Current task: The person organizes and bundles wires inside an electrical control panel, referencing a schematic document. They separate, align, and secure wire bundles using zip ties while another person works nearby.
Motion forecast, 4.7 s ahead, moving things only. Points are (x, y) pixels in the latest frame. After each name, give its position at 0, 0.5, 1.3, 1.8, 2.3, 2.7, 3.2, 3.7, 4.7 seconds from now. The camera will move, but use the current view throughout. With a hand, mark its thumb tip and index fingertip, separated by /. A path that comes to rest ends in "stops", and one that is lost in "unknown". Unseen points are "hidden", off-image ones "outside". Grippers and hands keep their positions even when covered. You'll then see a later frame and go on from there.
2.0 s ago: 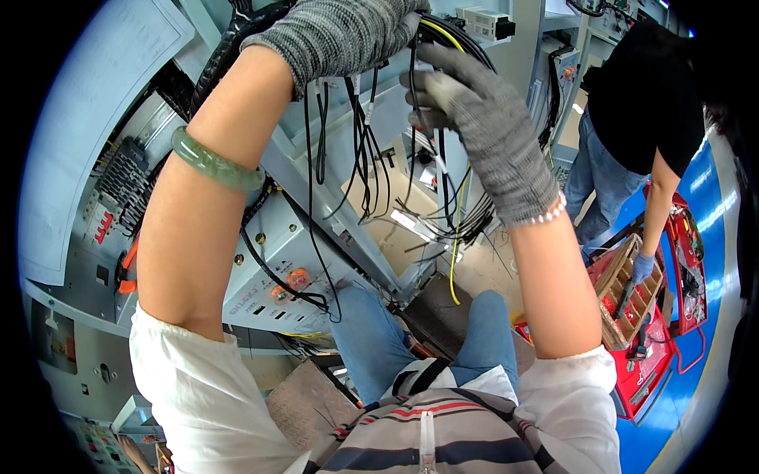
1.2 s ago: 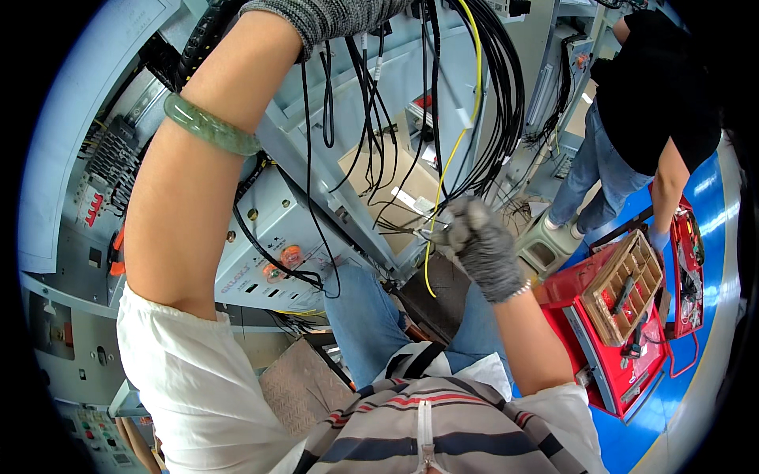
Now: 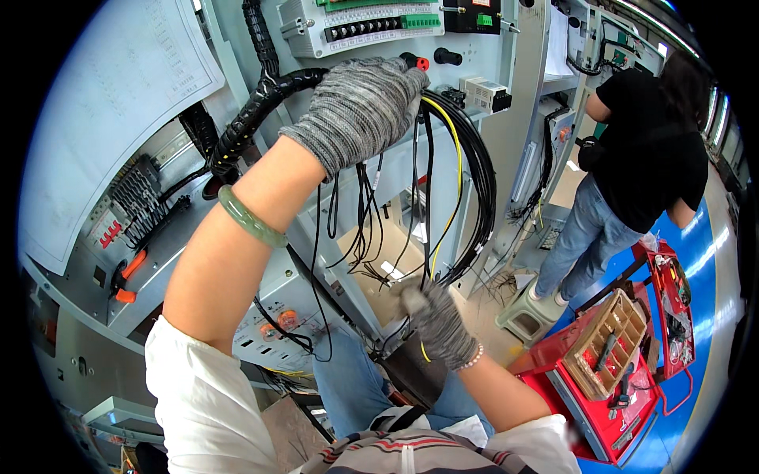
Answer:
bundle of black and yellow wires: (472, 168) (466, 166) (465, 157) (464, 162) (450, 164) (482, 209) stops
single black wire: (426, 255) (412, 246) (391, 251) (400, 243) (404, 262) (412, 302) hidden hidden hidden
left hand: (409, 95)/(410, 80) (411, 99)/(410, 82) (409, 99)/(410, 82) (403, 94)/(402, 80) (338, 136)/(343, 118) (421, 200)/(436, 163) (413, 342)/(431, 343) (400, 346)/(405, 330) (381, 333)/(386, 331)
right hand: (405, 295)/(393, 296) (414, 211)/(380, 235) (413, 139)/(389, 154) (421, 221)/(400, 225) (401, 359)/(399, 354) (423, 361)/(416, 355) (439, 380)/(441, 373) (450, 423)/(438, 417) (472, 357)/(464, 361)

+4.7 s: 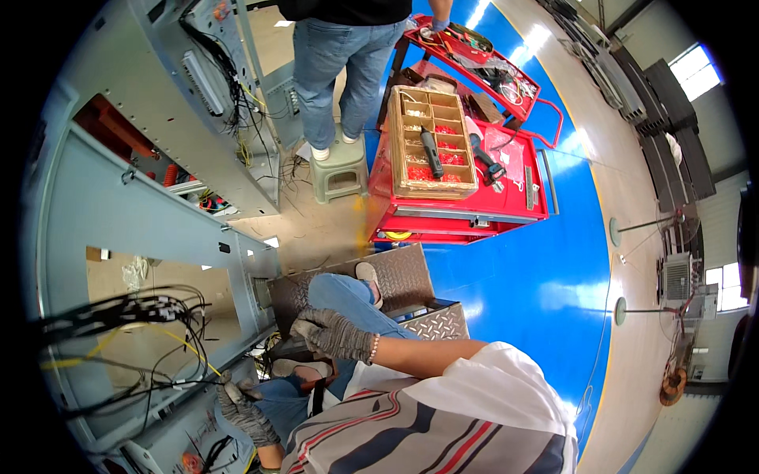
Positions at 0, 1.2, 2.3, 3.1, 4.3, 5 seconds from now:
long white marker tube: (499, 146) (499, 146) (499, 146) (478, 155) (450, 88) (418, 81)
left hand: (226, 385)/(227, 374) (237, 368)/(245, 369) (276, 343)/(281, 349) (301, 306)/(302, 317) (421, 158)/(425, 166) (398, 153)/(398, 158)
right hand: (296, 326)/(295, 335) (386, 204)/(382, 210) (481, 217)/(480, 221) (470, 191)/(473, 193) (439, 166)/(433, 176) (440, 179)/(418, 192)

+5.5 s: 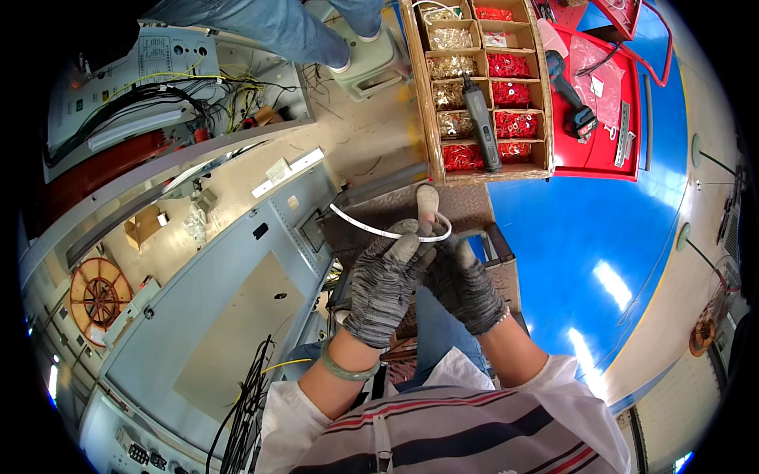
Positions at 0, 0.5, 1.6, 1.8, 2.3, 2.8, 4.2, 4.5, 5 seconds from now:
long white marker tube: (409, 237) (441, 242) (459, 248) (460, 246) (453, 250) (476, 226) (535, 130) stops
short white marker sleeve: hidden hidden hidden hidden hidden hidden (414, 251) (421, 258) (428, 269)
left hand: (410, 240)/(412, 227) (389, 244)/(394, 236) (419, 279)/(413, 254) (424, 280)/(417, 265) (411, 264)/(422, 271) (442, 274)/(439, 270) (412, 260)/(415, 258) (422, 270)/(423, 271) (384, 299)/(387, 295)
right hand: (471, 241)/(423, 234) (483, 234)/(463, 228) (444, 258)/(434, 254) (444, 258)/(434, 255) (458, 244)/(443, 245) (447, 256)/(437, 253) (492, 203)/(491, 199) (422, 259)/(403, 252) (441, 246)/(425, 247)

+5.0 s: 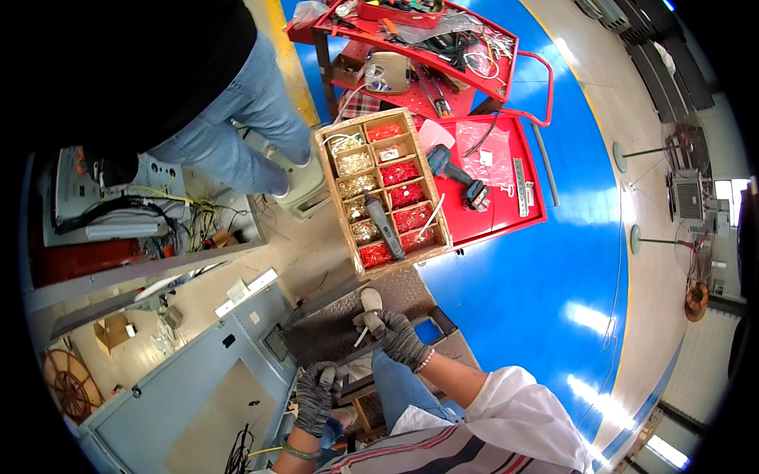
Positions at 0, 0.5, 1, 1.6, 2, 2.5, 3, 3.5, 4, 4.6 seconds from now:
short white marker sleeve: (361, 338) (338, 389) (324, 403) (302, 443) (315, 461) outside outside outside outside outside
left hand: (333, 367)/(336, 366) (337, 398)/(340, 396) (324, 431)/(330, 427) (314, 458)/(320, 453) outside/(329, 473) outside outside outside outside outside
right hand: (366, 318)/(356, 322) (337, 379)/(333, 379) (320, 419)/(328, 418) (304, 452)/(308, 448) (318, 467)/(318, 462) outside outside outside outside outside

